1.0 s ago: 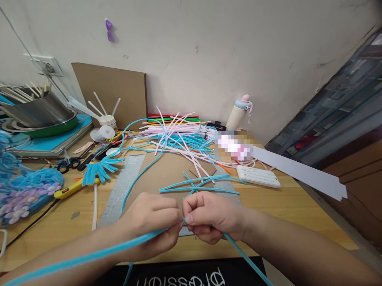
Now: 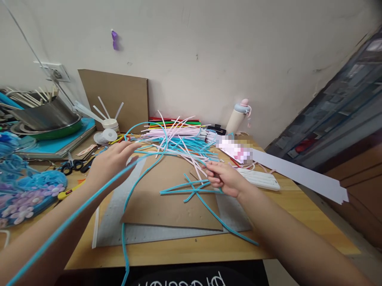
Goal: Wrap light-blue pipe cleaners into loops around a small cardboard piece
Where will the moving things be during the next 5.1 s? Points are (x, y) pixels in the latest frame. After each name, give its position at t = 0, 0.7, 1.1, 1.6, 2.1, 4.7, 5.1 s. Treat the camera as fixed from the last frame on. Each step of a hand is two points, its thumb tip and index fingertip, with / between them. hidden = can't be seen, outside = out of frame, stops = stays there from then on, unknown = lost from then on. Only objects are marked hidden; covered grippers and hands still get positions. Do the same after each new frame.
long joined light-blue pipe cleaner strand: (122, 173) (146, 184) (136, 179) (111, 181) (148, 160) hidden (127, 167)
single light-blue pipe cleaner: hidden hidden hidden hidden hidden (224, 178) (211, 188)
bunch of loose light-blue pipe cleaners: (192, 188) (192, 188) (192, 188) (192, 188) (189, 187) (196, 153) (196, 153)
left hand: (135, 158)/(139, 150) (153, 153)/(155, 141) (137, 160)/(139, 158) (155, 198)/(164, 184) (174, 223)/(191, 218) unknown
right hand: (206, 165)/(205, 168) (185, 158)/(186, 153) (217, 144)/(212, 141) (188, 174)/(184, 174) (191, 179)/(192, 179) (211, 156)/(207, 149) (196, 184)/(189, 189)

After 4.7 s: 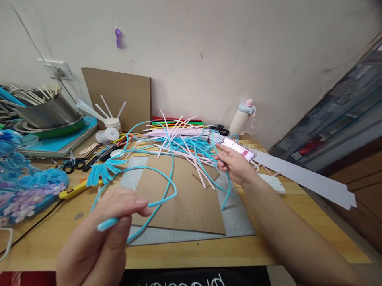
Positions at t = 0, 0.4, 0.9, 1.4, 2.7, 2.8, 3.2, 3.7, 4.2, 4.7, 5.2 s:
long joined light-blue pipe cleaner strand: hidden (130, 169) (135, 168) (132, 171) (114, 185) (114, 185) (114, 186) (114, 186) (112, 187) (109, 191) (102, 194)
single light-blue pipe cleaner: (229, 181) (218, 193) (211, 194) (207, 182) (229, 195) (229, 195) (203, 153) (236, 200) (229, 202) (238, 205) (231, 204)
right hand: (215, 158)/(212, 151) (202, 189)/(194, 192) (194, 195)/(187, 189) (198, 177)/(195, 176) (205, 156)/(204, 157) (204, 156)/(203, 159) (205, 156)/(202, 162) (209, 155)/(206, 163) (206, 155)/(204, 158) (202, 161)/(206, 173) (197, 164)/(201, 172)

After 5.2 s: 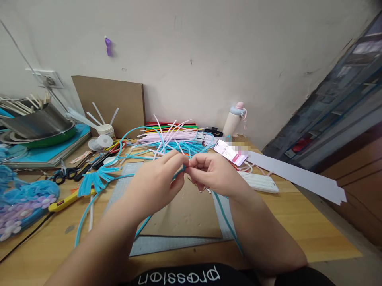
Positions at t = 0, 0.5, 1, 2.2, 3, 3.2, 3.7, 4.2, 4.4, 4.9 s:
long joined light-blue pipe cleaner strand: (88, 207) (85, 213) (116, 183) (119, 185) (118, 187) (119, 185) (118, 188) (114, 191) stops
single light-blue pipe cleaner: (221, 208) hidden (236, 281) (199, 242) (241, 284) (227, 204) (215, 261) (207, 249) (192, 200) (210, 249)
left hand: (180, 173)/(186, 168) (173, 188)/(176, 186) (176, 215)/(173, 221) (179, 232)/(179, 242) (178, 239)/(178, 248) (184, 238)/(182, 247) (181, 230)/(183, 230) (180, 225)/(182, 227) (179, 231)/(180, 239) (180, 227)/(184, 223)
right hand: (187, 170)/(191, 177) (183, 188)/(188, 192) (185, 215)/(191, 216) (191, 235)/(199, 236) (194, 239)/(199, 238) (196, 245)/(203, 254) (190, 231)/(194, 241) (193, 220)/(196, 239) (196, 235)/(204, 246) (198, 222)/(201, 239)

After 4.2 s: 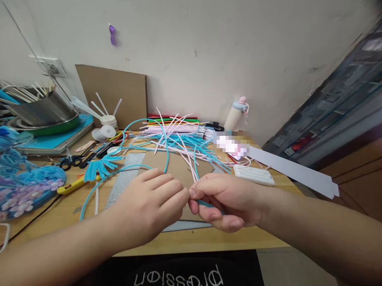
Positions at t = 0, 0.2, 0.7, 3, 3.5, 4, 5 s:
looped light-blue pipe cleaner fringe: (102, 166) (102, 166) (102, 166) (108, 167) (134, 162) (145, 165) (161, 188)
long joined light-blue pipe cleaner strand: (122, 169) (121, 170) (121, 170) (203, 223) (199, 226) (201, 227) (205, 246)
single light-blue pipe cleaner: (206, 204) (194, 172) (209, 205) (256, 187) (254, 197) stops
small brown cardboard piece: (202, 168) (202, 168) (202, 168) (202, 168) (202, 174) (195, 181) (160, 218)
left hand: (181, 202)/(183, 204) (180, 207)/(181, 214) (181, 203)/(185, 201) (114, 153)/(108, 158) (134, 149)/(130, 150) (147, 152)/(144, 153) (173, 178)/(174, 171)
right hand: (193, 198)/(195, 211) (195, 210)/(202, 219) (197, 200)/(200, 212) (213, 185)/(207, 176) (204, 171)/(211, 164) unknown

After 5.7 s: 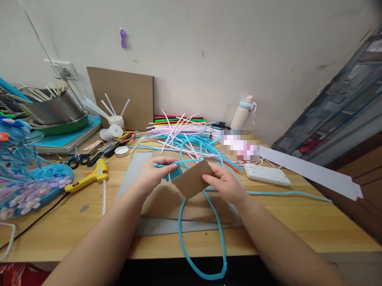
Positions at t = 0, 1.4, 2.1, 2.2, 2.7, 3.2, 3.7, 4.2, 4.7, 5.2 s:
looped light-blue pipe cleaner fringe: (170, 171) (194, 173) (198, 177) (197, 178) (192, 177) (172, 167) (188, 179) (193, 179) (189, 179) (188, 178)
long joined light-blue pipe cleaner strand: (221, 234) (221, 231) (221, 229) (221, 229) (221, 229) (221, 230) (224, 230) stops
small brown cardboard piece: (193, 180) (210, 152) (214, 152) (215, 152) (207, 156) (208, 185) (191, 197) stops
left hand: (179, 166)/(178, 163) (185, 171)/(186, 171) (184, 177)/(187, 173) (183, 176)/(187, 176) (183, 171)/(185, 167) (163, 155)/(160, 155) (179, 166)/(180, 166) (178, 170)/(177, 175) (180, 168)/(177, 179) (180, 165)/(176, 177)
right hand: (202, 178)/(194, 172) (216, 159)/(214, 152) (221, 157)/(218, 149) (221, 157)/(219, 149) (216, 160)/(214, 152) (212, 169)/(207, 173) (203, 174)/(199, 169) (203, 175)/(199, 176) (202, 176)/(199, 179) (203, 175)/(202, 181)

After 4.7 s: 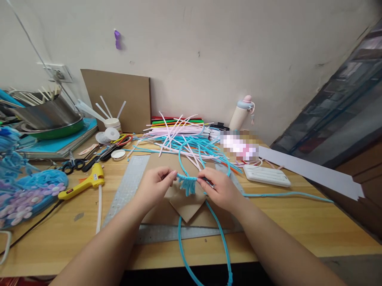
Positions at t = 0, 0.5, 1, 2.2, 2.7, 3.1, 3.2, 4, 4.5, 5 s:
looped light-blue pipe cleaner fringe: (187, 184) (186, 184) (186, 190) (185, 199) (184, 194) (186, 198) (183, 198) (187, 201) (182, 200) (181, 194)
left hand: (178, 173)/(175, 184) (177, 170)/(173, 183) (175, 172)/(168, 182) (179, 179)/(174, 187) (174, 173)/(171, 182) (187, 186)/(190, 181) (187, 185)/(189, 185) (188, 188)/(193, 191) (187, 186)/(189, 185) (179, 179)/(179, 179)
right hand: (200, 181)/(198, 184) (202, 181)/(200, 186) (200, 179)/(198, 181) (189, 194)/(189, 192) (197, 181)/(193, 180) (192, 184)/(188, 182) (191, 184)/(189, 183) (192, 184)/(191, 188) (194, 184)/(190, 181) (197, 178)/(190, 176)

